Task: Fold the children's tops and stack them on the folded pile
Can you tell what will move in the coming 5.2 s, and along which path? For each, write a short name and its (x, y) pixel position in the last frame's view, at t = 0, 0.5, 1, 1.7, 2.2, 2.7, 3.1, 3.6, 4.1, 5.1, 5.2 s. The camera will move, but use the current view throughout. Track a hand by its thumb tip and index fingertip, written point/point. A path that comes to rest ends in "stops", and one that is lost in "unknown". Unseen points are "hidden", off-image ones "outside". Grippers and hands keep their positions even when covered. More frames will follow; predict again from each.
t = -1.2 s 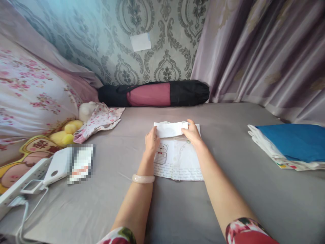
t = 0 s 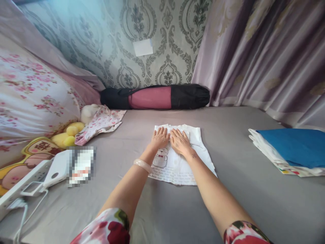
white children's top with bear print: (179, 155) (179, 155) (179, 155) (179, 155) (179, 155) (179, 155) (179, 155) (178, 154) (177, 157) (178, 147) (177, 144)
left hand: (169, 135)/(167, 130) (167, 133)/(162, 129) (174, 134)/(171, 127) (170, 144)/(168, 134) (168, 154)/(168, 144) (171, 172)/(173, 158) (165, 168)/(166, 156) (148, 160)/(146, 155) (151, 176)/(155, 166) (154, 150)/(153, 145) (155, 148)/(154, 143)

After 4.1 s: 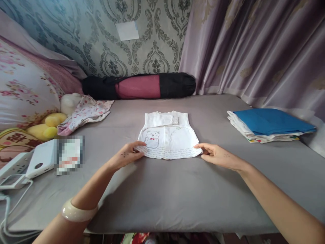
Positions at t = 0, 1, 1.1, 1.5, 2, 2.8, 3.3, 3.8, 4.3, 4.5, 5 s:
white children's top with bear print: (168, 136) (168, 127) (167, 125) (168, 120) stops
left hand: (144, 154)/(147, 147) (146, 131)/(145, 128) (146, 129)/(145, 126) (147, 126)/(148, 121) (151, 124)/(151, 118) (152, 121)/(150, 118) (166, 120)/(166, 116) (160, 118)/(159, 115) (151, 120)/(149, 115) (154, 118)/(150, 115) (158, 119)/(155, 115)
right hand: (201, 155)/(193, 148) (193, 137)/(192, 130) (193, 136)/(191, 128) (188, 134)/(186, 121) (182, 130)/(182, 119) (182, 123)/(184, 117) (169, 120)/(168, 116) (175, 118)/(176, 113) (183, 118)/(186, 113) (182, 117)/(184, 113) (177, 117)/(179, 114)

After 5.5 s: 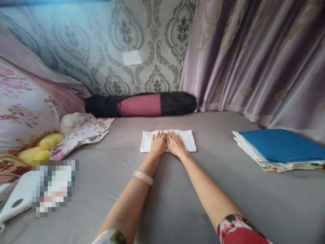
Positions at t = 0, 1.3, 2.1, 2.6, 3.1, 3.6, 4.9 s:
left hand: (166, 139)/(166, 133) (164, 136)/(163, 131) (161, 137)/(158, 134) (157, 136)/(154, 132) (156, 137)/(153, 134) (154, 138)/(150, 134) (141, 138)/(142, 137)
right hand: (168, 138)/(166, 132) (169, 137)/(169, 131) (173, 137)/(173, 132) (175, 136)/(176, 130) (175, 136)/(177, 131) (179, 136)/(182, 132) (182, 137)/(185, 132)

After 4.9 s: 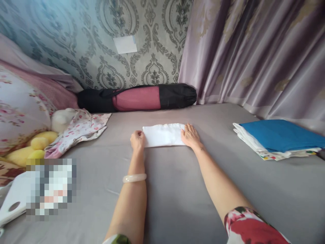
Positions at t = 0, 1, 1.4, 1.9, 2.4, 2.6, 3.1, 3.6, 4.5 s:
left hand: (142, 133)/(142, 132) (135, 134)/(135, 131) (135, 133)/(135, 132) (135, 133)/(136, 131) (135, 133)/(136, 131) (134, 133)/(135, 131) (132, 132)/(132, 131) (135, 130)/(135, 129) (153, 135)/(156, 130)
right hand: (183, 130)/(186, 126) (164, 130)/(166, 125) (162, 133)/(163, 128) (154, 134)/(157, 127) (148, 134)/(150, 127) (145, 135)/(149, 128) (140, 134)/(143, 126) (140, 133)/(142, 128) (159, 131)/(158, 125)

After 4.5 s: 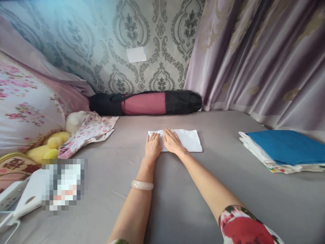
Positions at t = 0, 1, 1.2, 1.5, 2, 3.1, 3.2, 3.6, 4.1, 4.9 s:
white children's top with bear print: (174, 140) (174, 140) (174, 140) (174, 140) (174, 140) (174, 141) (174, 141) (174, 140) (175, 130) (177, 151)
left hand: (158, 140)/(161, 135) (164, 140)/(162, 134) (165, 141)/(162, 136) (163, 139)/(162, 135) (163, 139)/(161, 136) (157, 135)/(158, 132) (157, 135)/(158, 131) (156, 133)/(158, 132) (155, 124)/(155, 122) (152, 155)/(156, 153)
right hand: (164, 136)/(163, 130) (183, 136)/(184, 131) (183, 137)/(184, 132) (184, 136)/(186, 131) (187, 137)/(188, 132) (191, 137)/(187, 133) (191, 137)/(187, 134) (191, 132)/(187, 130) (197, 125)/(195, 122) (207, 154)/(197, 150)

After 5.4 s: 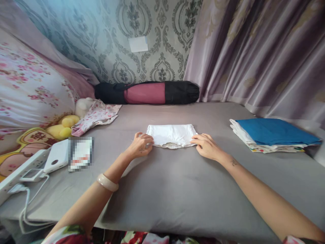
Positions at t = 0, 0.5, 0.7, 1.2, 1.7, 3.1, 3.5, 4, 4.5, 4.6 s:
left hand: (151, 145)/(154, 145) (171, 131)/(170, 126) (171, 132)/(169, 127) (171, 132)/(166, 127) (170, 132)/(169, 126) (164, 131)/(160, 127) (161, 131)/(157, 127) (158, 131)/(152, 127) (152, 131)/(147, 132) (152, 130)/(147, 132)
right hand: (199, 145)/(190, 144) (173, 132)/(171, 126) (174, 133)/(171, 126) (174, 132)/(176, 126) (173, 133)/(171, 126) (180, 131)/(181, 125) (182, 131)/(184, 126) (186, 131)/(189, 125) (193, 128)/(195, 131) (192, 127)/(194, 131)

